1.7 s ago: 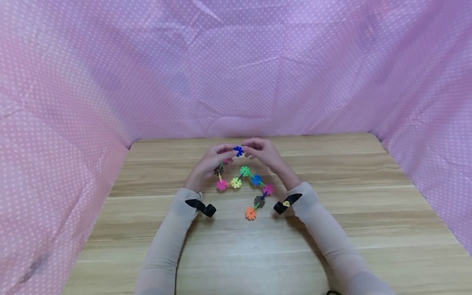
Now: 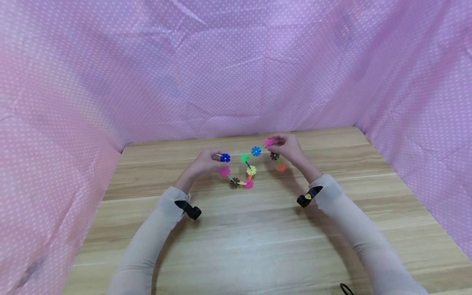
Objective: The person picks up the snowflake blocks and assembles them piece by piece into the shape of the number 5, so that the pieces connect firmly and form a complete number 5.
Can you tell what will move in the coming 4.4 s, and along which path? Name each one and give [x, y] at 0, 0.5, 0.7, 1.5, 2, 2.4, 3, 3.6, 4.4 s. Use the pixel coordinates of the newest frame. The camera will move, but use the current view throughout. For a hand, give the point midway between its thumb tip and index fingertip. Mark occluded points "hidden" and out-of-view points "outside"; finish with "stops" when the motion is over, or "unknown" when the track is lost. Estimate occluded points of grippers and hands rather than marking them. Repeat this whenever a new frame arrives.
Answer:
multicolored snowflake block chain: [245, 158] [243, 163] [240, 166] [238, 170] stops
dark blue snowflake block: [225, 158] [228, 175] [228, 179] stops
left hand: [227, 163] [233, 180] [235, 184] stops
right hand: [267, 144] [249, 137] [242, 138] [235, 144] [234, 147] [234, 149] [237, 151] [240, 149] [241, 149]

